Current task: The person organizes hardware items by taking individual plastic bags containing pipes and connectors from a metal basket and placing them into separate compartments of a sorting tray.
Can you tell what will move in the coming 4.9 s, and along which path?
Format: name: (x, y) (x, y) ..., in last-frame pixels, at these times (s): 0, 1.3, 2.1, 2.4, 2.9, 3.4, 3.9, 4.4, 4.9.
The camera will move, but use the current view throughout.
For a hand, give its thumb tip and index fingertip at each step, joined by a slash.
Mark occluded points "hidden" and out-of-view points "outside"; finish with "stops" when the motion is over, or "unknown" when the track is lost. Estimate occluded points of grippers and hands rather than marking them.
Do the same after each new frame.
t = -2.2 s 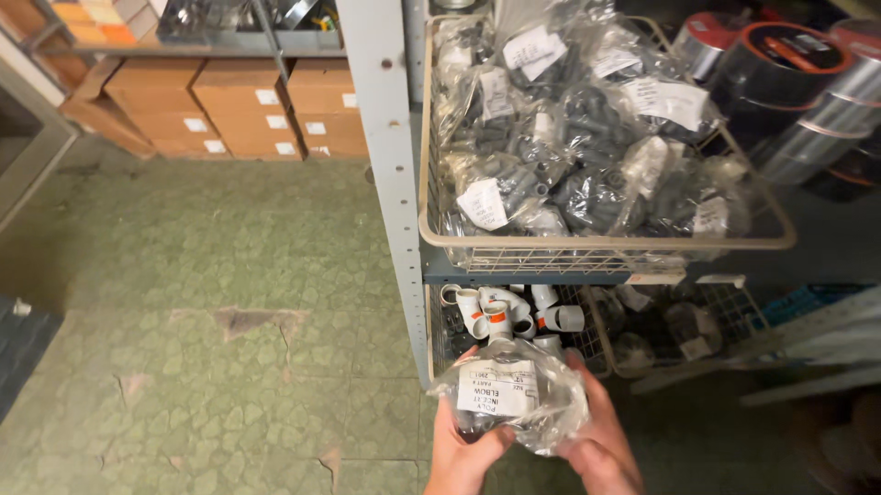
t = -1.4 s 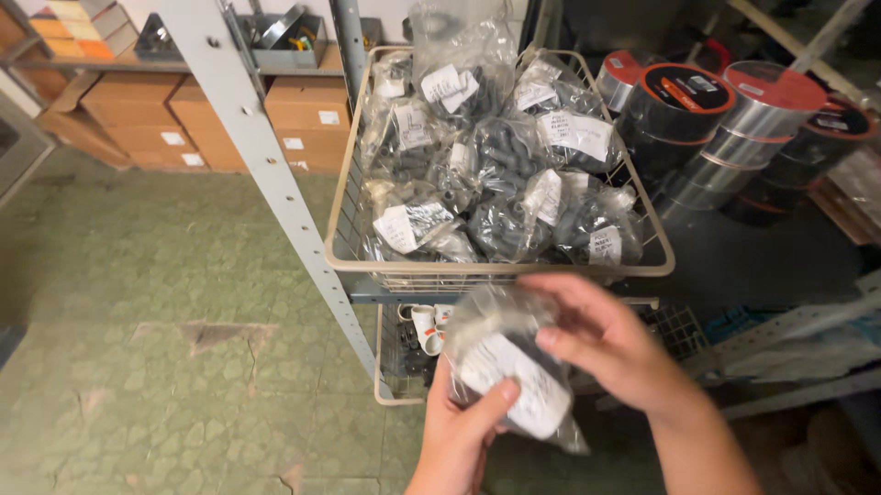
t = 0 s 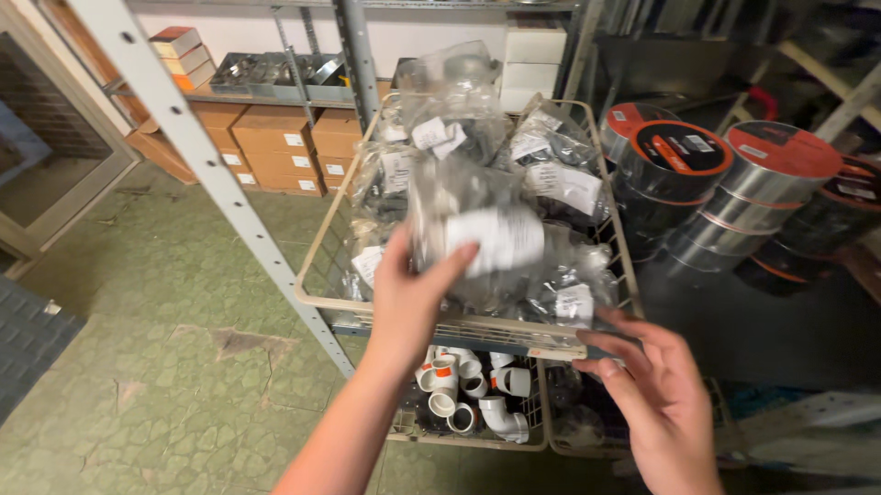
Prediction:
clear bag of gray elbow fittings with large white label: (478, 237) (573, 200) stops
clear labeled bag of dark gray connectors: hidden hidden hidden (479, 278) (487, 267) (483, 280) (475, 289) (492, 379) (437, 464)
left hand: (475, 250)/(454, 216) outside (419, 400)/(414, 400) (427, 405)/(417, 386) (435, 407)/(421, 385) (436, 410)/(424, 389) (434, 406)/(423, 386) (427, 410)/(424, 393) (411, 463)/(402, 413)
right hand: (608, 367)/(617, 331) outside/(570, 482) (505, 401)/(506, 389) (496, 314)/(501, 298) (483, 277)/(501, 251) (476, 294)/(504, 258) (473, 310)/(493, 287) (480, 391)/(491, 359) (440, 489)/(451, 453)

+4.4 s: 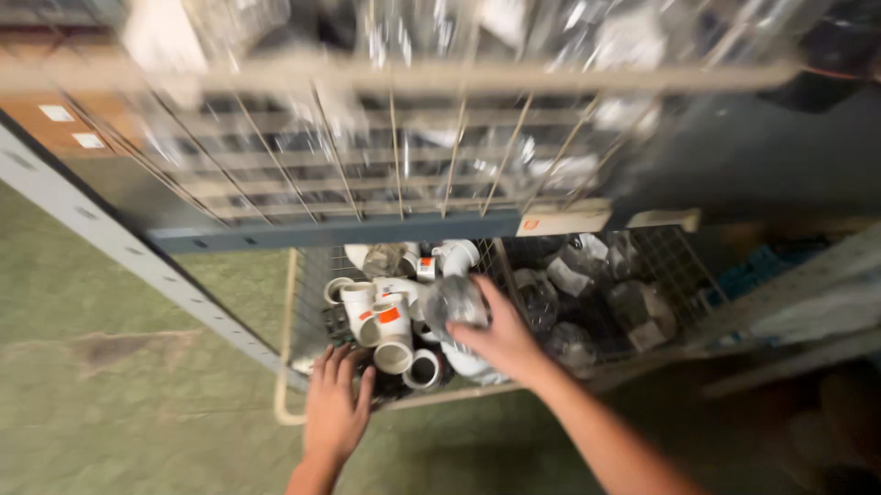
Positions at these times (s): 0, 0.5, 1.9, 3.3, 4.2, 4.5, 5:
clear labeled bag of dark gray connectors: (454, 307) (392, 455) outside outside stops
left hand: (368, 372)/(360, 350) (328, 474)/(304, 373) outside (362, 465)/(350, 442) (371, 360)/(360, 350) (382, 359)/(364, 344) (380, 365)/(366, 360)
right hand: (441, 325)/(449, 280) outside/(416, 426) (627, 341)/(599, 275) (583, 490)/(566, 449) (450, 273)/(450, 255) (427, 225)/(434, 199) (423, 240)/(439, 208)

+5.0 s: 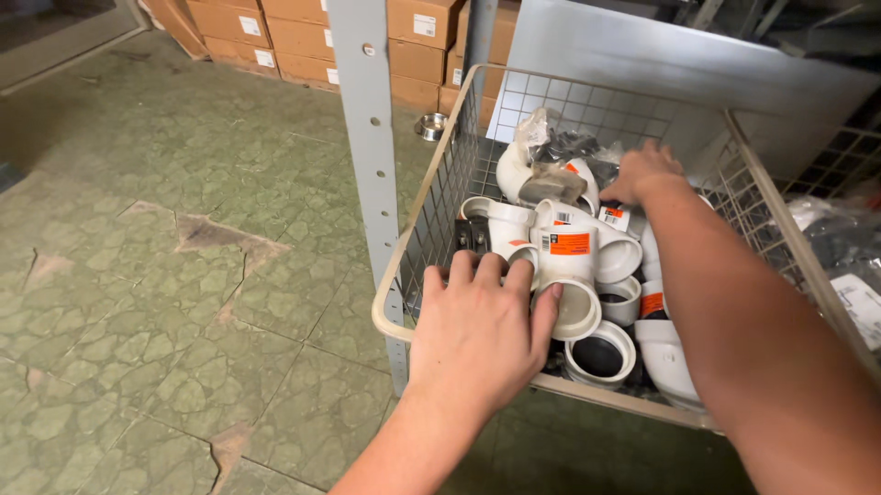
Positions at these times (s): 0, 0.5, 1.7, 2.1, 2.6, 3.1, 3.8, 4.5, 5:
clear knotted bag of gray pipe connectors: (607, 170) (670, 133) outside hidden hidden hidden hidden outside outside
left hand: (554, 292)/(519, 284) (560, 292)/(521, 296) outside/(769, 153) unknown
right hand: (597, 195)/(631, 161) (677, 128)/(701, 105) unknown

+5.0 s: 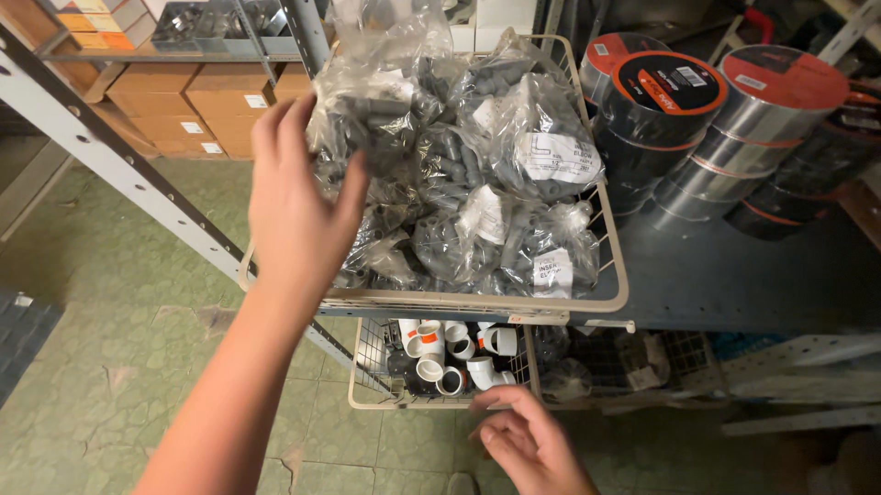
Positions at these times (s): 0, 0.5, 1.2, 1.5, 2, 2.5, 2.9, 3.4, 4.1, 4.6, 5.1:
clear knotted bag of gray pipe connectors: (362, 124) (354, 153) stops
small clear bag of gray pipe fittings: hidden hidden hidden hidden (428, 254) (433, 237) (433, 237) (439, 238) (432, 349) (400, 403) (370, 444)
left hand: (361, 156)/(311, 101) (387, 460)/(405, 423) (388, 481)/(391, 432) (416, 389)/(411, 375) (427, 366)/(417, 355) (427, 368)/(416, 360) (429, 367)/(418, 360) (432, 364)/(419, 355) (413, 364)/(398, 331) (396, 430)/(405, 400) outside/(375, 411)
right hand: (484, 434)/(477, 408) (426, 478)/(428, 430) outside/(425, 450) (460, 424)/(472, 390) (456, 280)/(457, 265) (444, 243)/(453, 225) (445, 230)/(449, 228) (451, 226)/(455, 223) (458, 343)/(466, 340) (438, 418)/(464, 364) (430, 457)/(444, 383)

